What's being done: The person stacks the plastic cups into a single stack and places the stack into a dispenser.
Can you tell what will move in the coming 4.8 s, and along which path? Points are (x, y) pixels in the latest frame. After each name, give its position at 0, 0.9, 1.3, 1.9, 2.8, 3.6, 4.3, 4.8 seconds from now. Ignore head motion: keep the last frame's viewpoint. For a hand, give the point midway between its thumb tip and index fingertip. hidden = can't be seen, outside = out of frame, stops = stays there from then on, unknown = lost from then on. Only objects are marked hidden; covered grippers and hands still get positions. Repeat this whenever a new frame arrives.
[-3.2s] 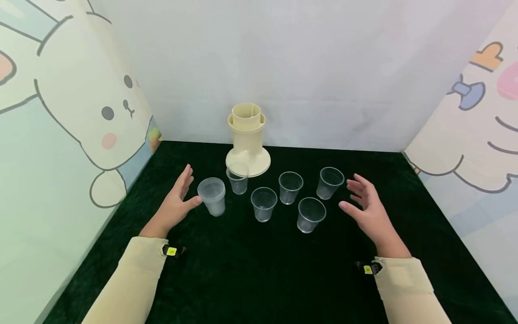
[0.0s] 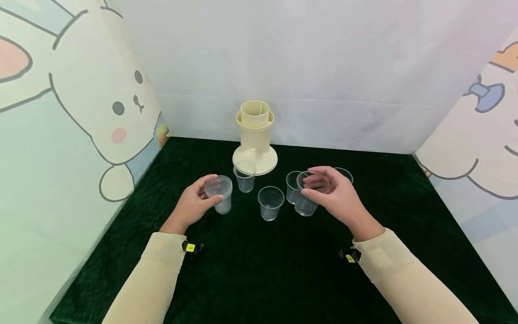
clear plastic cup: (309, 193) (291, 173) (283, 172) (266, 165) (236, 165) (218, 170) (218, 174) (220, 181)
right hand: (308, 179) (290, 159) (279, 156) (261, 146) (230, 149) (212, 156) (210, 160) (212, 167)

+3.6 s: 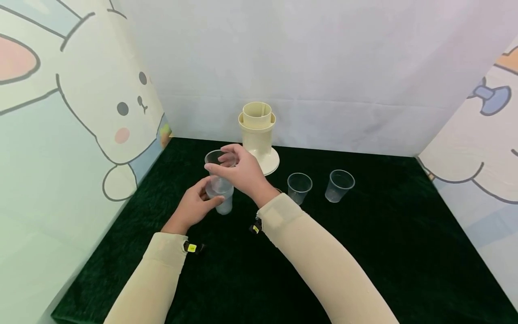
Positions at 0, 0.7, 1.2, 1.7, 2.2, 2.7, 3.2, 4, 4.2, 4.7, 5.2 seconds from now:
clear plastic cup: (219, 170) (219, 174) (221, 181) (220, 186) (220, 190) stops
right hand: (213, 156) (211, 160) (213, 168) (213, 174) (214, 178) (215, 180) (216, 179) (224, 172) (233, 169) (268, 165) (309, 161)

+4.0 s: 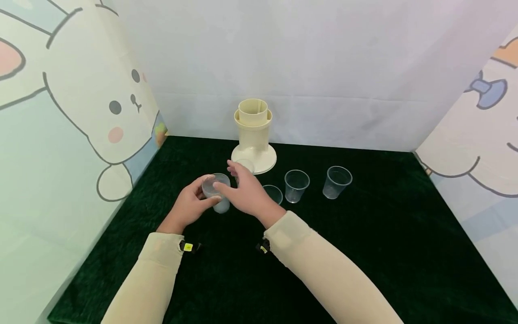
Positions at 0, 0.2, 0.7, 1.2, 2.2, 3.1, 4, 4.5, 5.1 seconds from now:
clear plastic cup: (337, 182) (337, 182) (337, 182) (337, 182) (337, 182) (336, 182) (336, 181) (339, 177) (338, 171)
right hand: (220, 171) (229, 168) (264, 164) (306, 159) (352, 161) (345, 171) (342, 171) (345, 167) (344, 161)

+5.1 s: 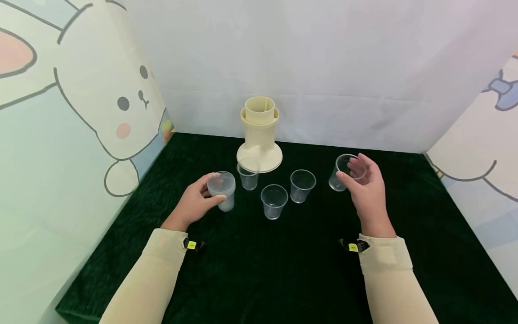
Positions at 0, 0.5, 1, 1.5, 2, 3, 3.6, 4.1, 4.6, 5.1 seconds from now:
clear plastic cup: (346, 172) (333, 169) (317, 164) (301, 165) (281, 173) (241, 169) (225, 166) (216, 168) (216, 172) (220, 177)
right hand: (352, 162) (339, 159) (320, 152) (304, 153) (278, 162) (235, 157) (219, 153) (208, 154) (208, 159) (213, 164)

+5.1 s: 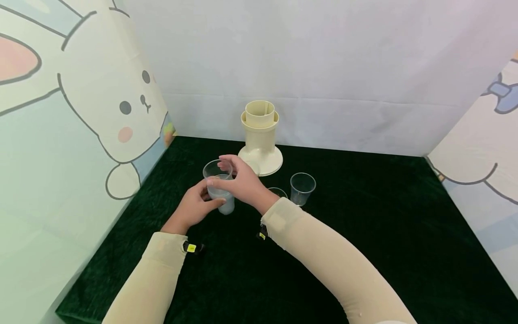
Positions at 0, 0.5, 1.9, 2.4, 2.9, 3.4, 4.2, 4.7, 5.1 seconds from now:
clear plastic cup: (219, 180) (220, 186) (223, 190) stops
right hand: (212, 167) (213, 174) (217, 180) (220, 176) (236, 169) (283, 151) (326, 151) (328, 158) (317, 168)

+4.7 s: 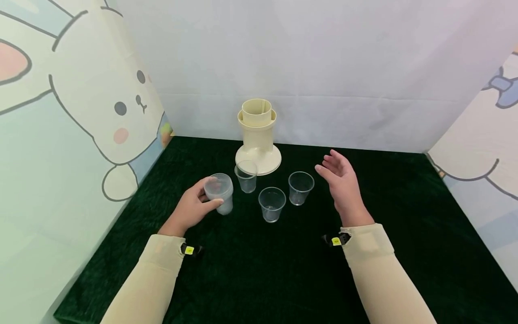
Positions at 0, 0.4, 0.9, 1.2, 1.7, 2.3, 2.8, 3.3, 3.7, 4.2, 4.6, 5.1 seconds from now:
clear plastic cup: (300, 188) (300, 188) (300, 188) (300, 188) (300, 188) (301, 187) (303, 183) (302, 178) (296, 173) (287, 168) (277, 165) (258, 163)
right hand: (326, 157) (315, 167) (308, 171) (304, 174) (301, 177) (301, 177) (304, 171) (303, 164) (295, 159) (284, 155) (274, 151) (253, 148)

